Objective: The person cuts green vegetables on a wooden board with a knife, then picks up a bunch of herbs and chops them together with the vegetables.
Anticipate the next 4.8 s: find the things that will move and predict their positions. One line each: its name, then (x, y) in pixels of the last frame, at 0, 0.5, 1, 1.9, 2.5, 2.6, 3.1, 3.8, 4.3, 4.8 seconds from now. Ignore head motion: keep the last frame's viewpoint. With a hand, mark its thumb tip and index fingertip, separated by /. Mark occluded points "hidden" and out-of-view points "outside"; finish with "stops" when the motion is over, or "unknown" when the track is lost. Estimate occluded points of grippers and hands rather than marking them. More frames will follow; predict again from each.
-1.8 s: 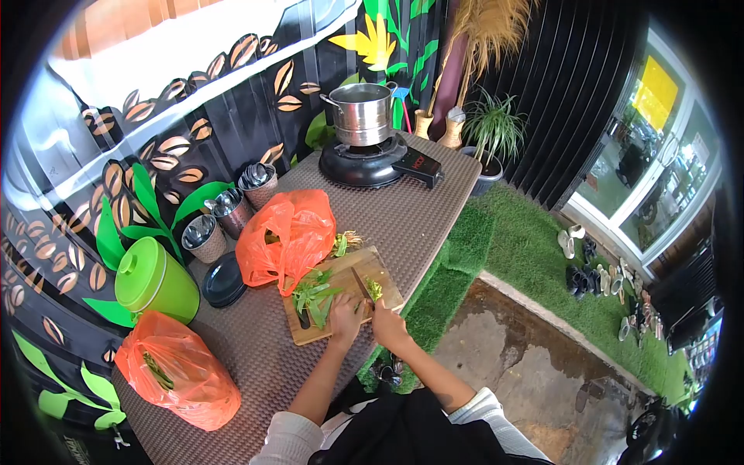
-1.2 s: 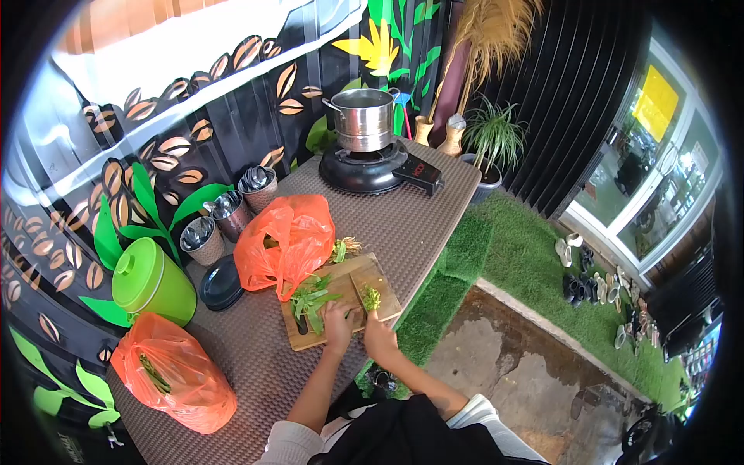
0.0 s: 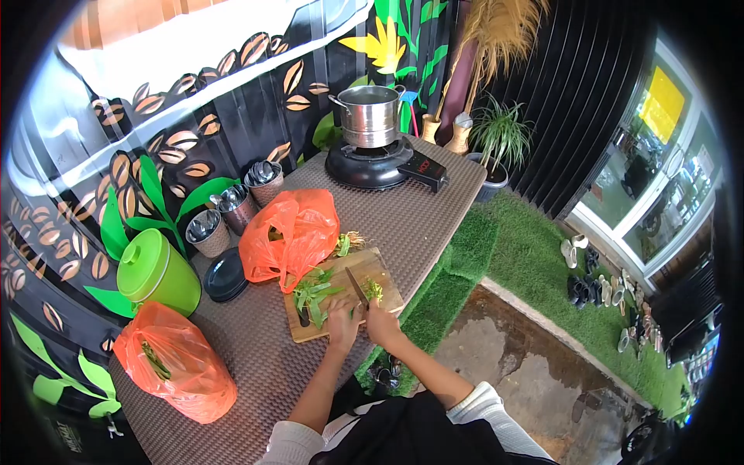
small bunch of green herb stalks: (351, 310) (349, 308) (346, 308) (343, 306) (345, 296) (356, 299) (357, 305) stops

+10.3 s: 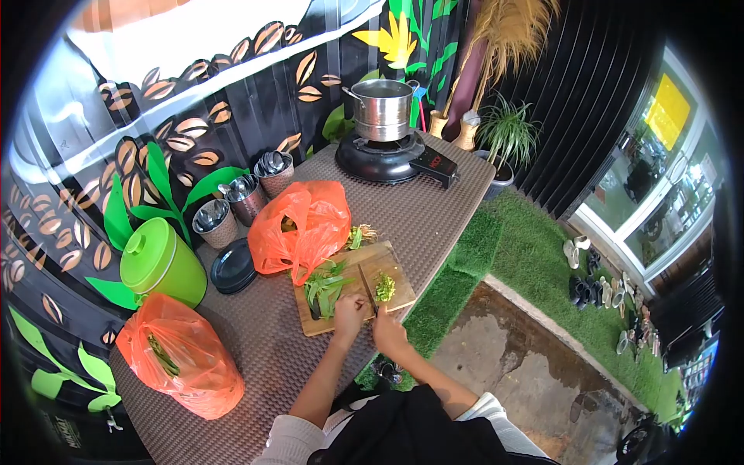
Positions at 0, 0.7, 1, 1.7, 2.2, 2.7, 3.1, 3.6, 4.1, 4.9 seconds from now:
small bunch of green herb stalks: (360, 305) (358, 305) (357, 305) (344, 302) (334, 300) (338, 321) (331, 305) (328, 284) (361, 307) (361, 306)
left hand: (366, 302)/(365, 296) (364, 301)/(362, 297) (365, 302)/(362, 297) (372, 292)/(374, 288) (323, 291)/(329, 285) (337, 318)/(339, 313) (338, 298)/(337, 293) (332, 273)/(333, 271) (369, 301)/(370, 296) (370, 300)/(369, 297)
right hand: (374, 315)/(382, 311) (373, 312)/(381, 306) (374, 309)/(382, 304) (381, 310)/(392, 303) (381, 311)/(392, 301) (381, 313)/(391, 306) (384, 305)/(394, 300) (383, 312)/(393, 306) (388, 306)/(397, 300) (384, 306)/(391, 300)

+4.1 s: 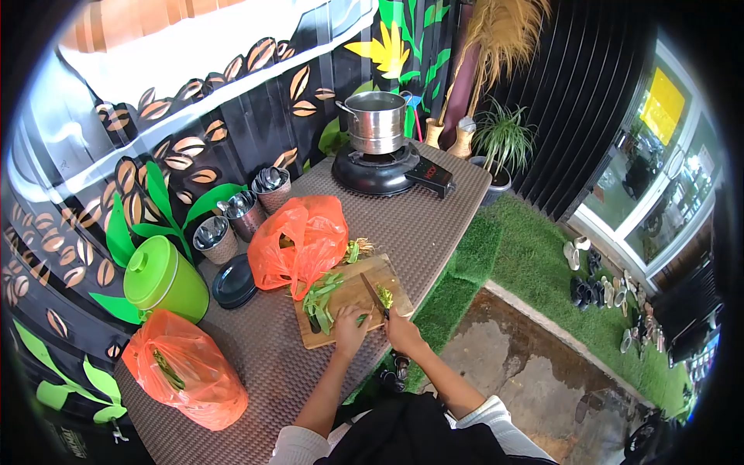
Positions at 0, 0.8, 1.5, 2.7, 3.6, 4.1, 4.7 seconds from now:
right hand: (386, 319)/(394, 312) (381, 319)/(388, 312) (378, 318)/(386, 314) (375, 326)/(382, 317) (370, 325)/(378, 319) (379, 321)/(387, 316) (376, 317)/(384, 310)

